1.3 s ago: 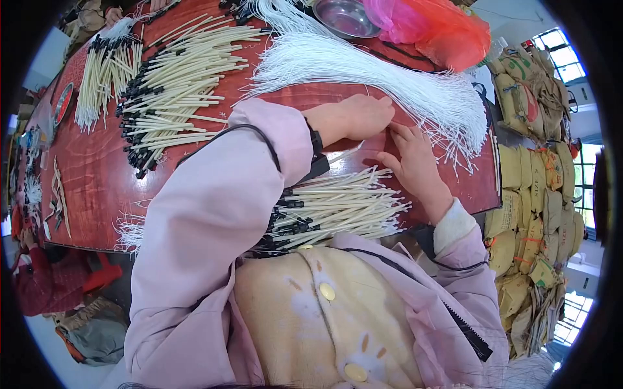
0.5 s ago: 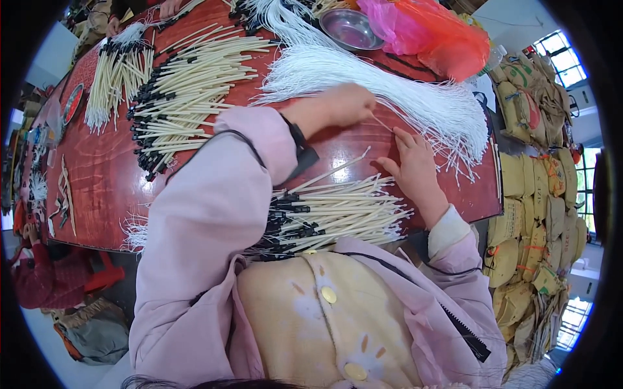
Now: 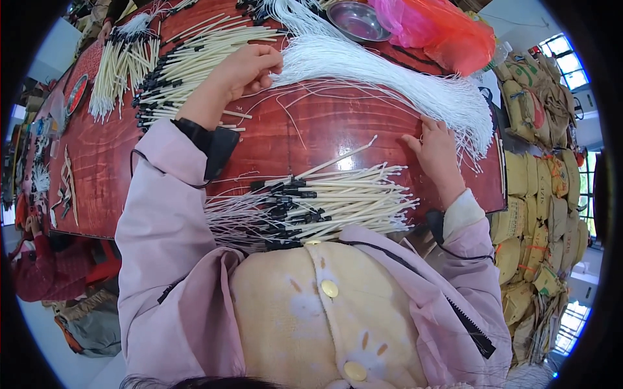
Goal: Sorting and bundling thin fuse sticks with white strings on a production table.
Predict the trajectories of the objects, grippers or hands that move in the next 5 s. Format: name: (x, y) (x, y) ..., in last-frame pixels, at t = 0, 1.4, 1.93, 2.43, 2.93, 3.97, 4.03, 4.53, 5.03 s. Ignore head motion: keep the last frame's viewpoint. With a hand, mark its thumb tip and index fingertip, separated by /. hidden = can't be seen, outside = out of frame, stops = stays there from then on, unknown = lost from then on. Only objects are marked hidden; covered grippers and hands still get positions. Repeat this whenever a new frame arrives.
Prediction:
thin white string: (326, 88) (366, 99) (340, 128) (316, 132) (290, 146) (291, 146) (291, 145) (288, 146) (305, 143)
cream stick with black tip: hidden hidden hidden hidden hidden (162, 179) (163, 178) (165, 173) (202, 159)
left hand: (283, 58)/(279, 65) (335, 85)/(339, 80) (313, 119)/(316, 113) (276, 132)/(272, 129) (221, 156)/(216, 158) (195, 161)/(195, 156) (196, 163)/(196, 158) (200, 161)/(201, 155) (236, 151)/(241, 144)
right hand: (407, 138)/(424, 121) (381, 163)/(381, 133) (374, 151)/(375, 117) (358, 161)/(357, 129) (368, 153)/(361, 133) (367, 156)/(362, 136) (368, 155)/(362, 137) (367, 157)/(361, 137) (363, 160)/(359, 136)

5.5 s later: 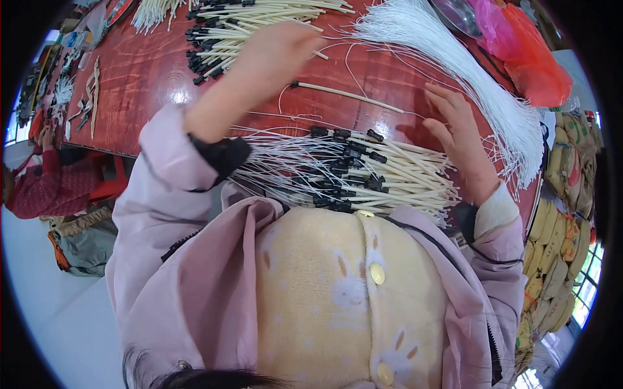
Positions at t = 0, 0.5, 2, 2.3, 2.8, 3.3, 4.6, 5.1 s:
thin white string: (411, 114) (281, 87) hidden hidden hidden hidden hidden hidden
thin white string: hidden hidden (418, 95) (420, 97) (368, 100) (355, 101) stops
left hand: (325, 52)/(318, 49) (270, 82)/(264, 81) (400, 79)/(400, 72) (404, 81)/(401, 75) (296, 90)/(282, 90) (277, 73)/(273, 65) (262, 97)/(263, 91) (257, 98)/(257, 93)
right hand: (424, 123)/(427, 91) (404, 110)/(407, 105) (436, 124)/(439, 102) (436, 129)/(438, 111) stops

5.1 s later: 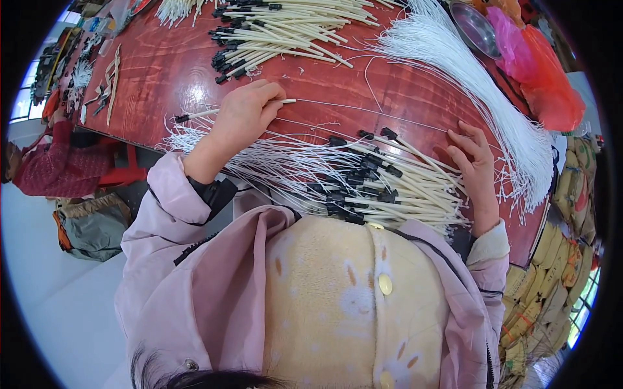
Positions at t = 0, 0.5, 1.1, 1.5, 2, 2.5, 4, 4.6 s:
thin white string: (375, 111) (381, 114) (436, 122) (309, 82) (231, 130) hidden hidden hidden
cream stick with black tip: (236, 108) (253, 104) (374, 101) (364, 100) hidden hidden hidden hidden
thin white string: hidden hidden hidden (372, 68) (372, 68) (372, 68) (365, 107) (374, 92)
left hand: (279, 103)/(280, 97) (300, 100)/(301, 96) (376, 71)/(374, 66) (309, 67)/(298, 66) (134, 100)/(135, 107) (346, 76)/(332, 66) (299, 83)/(291, 85) (307, 98)/(304, 90)
right hand: (452, 150)/(451, 132) (453, 153)/(452, 133) (449, 132)/(453, 107) (421, 120)/(424, 113) (473, 215)/(480, 208) (450, 190)/(461, 162) (441, 162)/(444, 129) (442, 161)/(446, 130)

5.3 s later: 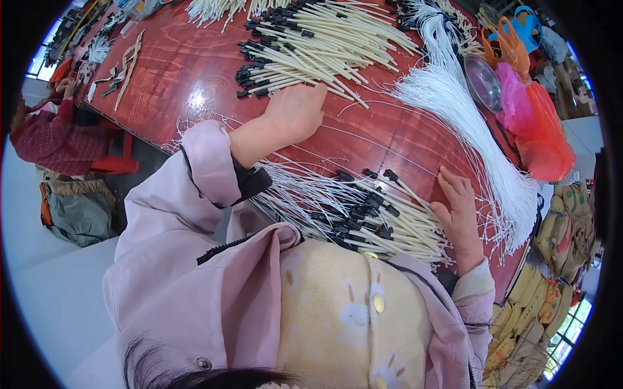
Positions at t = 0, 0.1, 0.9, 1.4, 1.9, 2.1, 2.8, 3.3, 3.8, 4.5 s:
thin white string: (382, 147) (381, 146) (374, 141) (375, 142) (410, 161) (427, 167) (326, 90) hidden hidden hidden
cream stick with black tip: hidden hidden (248, 118) (250, 122) (334, 129) (369, 132) (390, 136) hidden hidden hidden
thin white string: hidden hidden hidden hidden hidden hidden (399, 103) (399, 103) (412, 108) (377, 132)
left hand: (316, 109)/(316, 100) (324, 105)/(323, 96) (280, 119)/(283, 113) (283, 122)/(285, 117) (361, 144)/(363, 141) (397, 153)/(400, 150) (286, 68)/(284, 63) (168, 109)/(165, 104) (341, 118)/(333, 111) (317, 127)/(313, 123)
right hand: (430, 205)/(442, 176) (431, 205)/(442, 177) (427, 203)/(442, 176) (426, 203)/(441, 176) (424, 200)/(437, 171) (421, 192)/(431, 157) (430, 170)/(434, 168) (436, 268)/(450, 256) (440, 214)/(448, 193) (425, 174)/(438, 141)

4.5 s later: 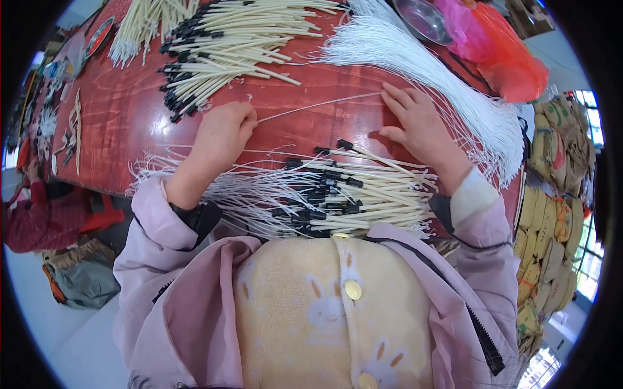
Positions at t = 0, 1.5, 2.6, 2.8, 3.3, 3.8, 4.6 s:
thin white string: (321, 103) (332, 116) (359, 112) (378, 114) (255, 107) (199, 169) hidden
cream stick with black tip: hidden (188, 115) (272, 104) (304, 105) (311, 117) hidden hidden
left hand: (255, 122)/(250, 119) (232, 99)/(233, 91) (314, 109)/(316, 105) (349, 122)/(351, 113) (243, 95)/(235, 91) (106, 154)/(105, 157) (387, 77)/(389, 68)
right hand: (386, 130)/(388, 92) (406, 152)/(407, 128) (387, 149)/(387, 119) (377, 139)/(374, 101) (369, 119)/(367, 111) (442, 213)/(446, 203) (414, 137)/(425, 112)

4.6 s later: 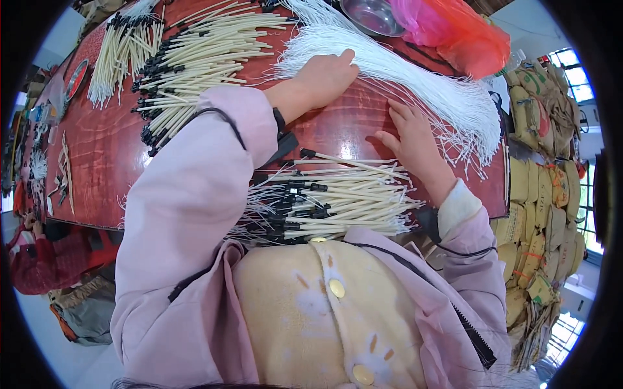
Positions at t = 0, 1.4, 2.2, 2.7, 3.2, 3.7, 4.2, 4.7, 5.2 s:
thin white string: hidden (307, 120) (298, 125) (298, 124) (293, 123) (292, 123) (304, 124) (336, 120) (219, 128)
cream stick with black tip: hidden hidden hidden hidden (165, 170) (170, 165) (195, 148) (274, 120) (267, 124)
left hand: (345, 80)/(345, 72) (244, 131)/(236, 136) (208, 105)/(198, 104) (201, 97)/(202, 91) (203, 145)/(202, 138) (209, 145)/(210, 139) (239, 132)/(240, 128) (271, 115)/(260, 104) (214, 125)/(207, 125)
right hand: (382, 135)/(390, 108) (381, 137)/(376, 113) (379, 135)/(372, 120) (380, 132)/(375, 121) (380, 129)/(374, 119) (378, 130)/(372, 119) (374, 135)/(367, 121) (351, 122)/(345, 94) (330, 118)/(329, 114)

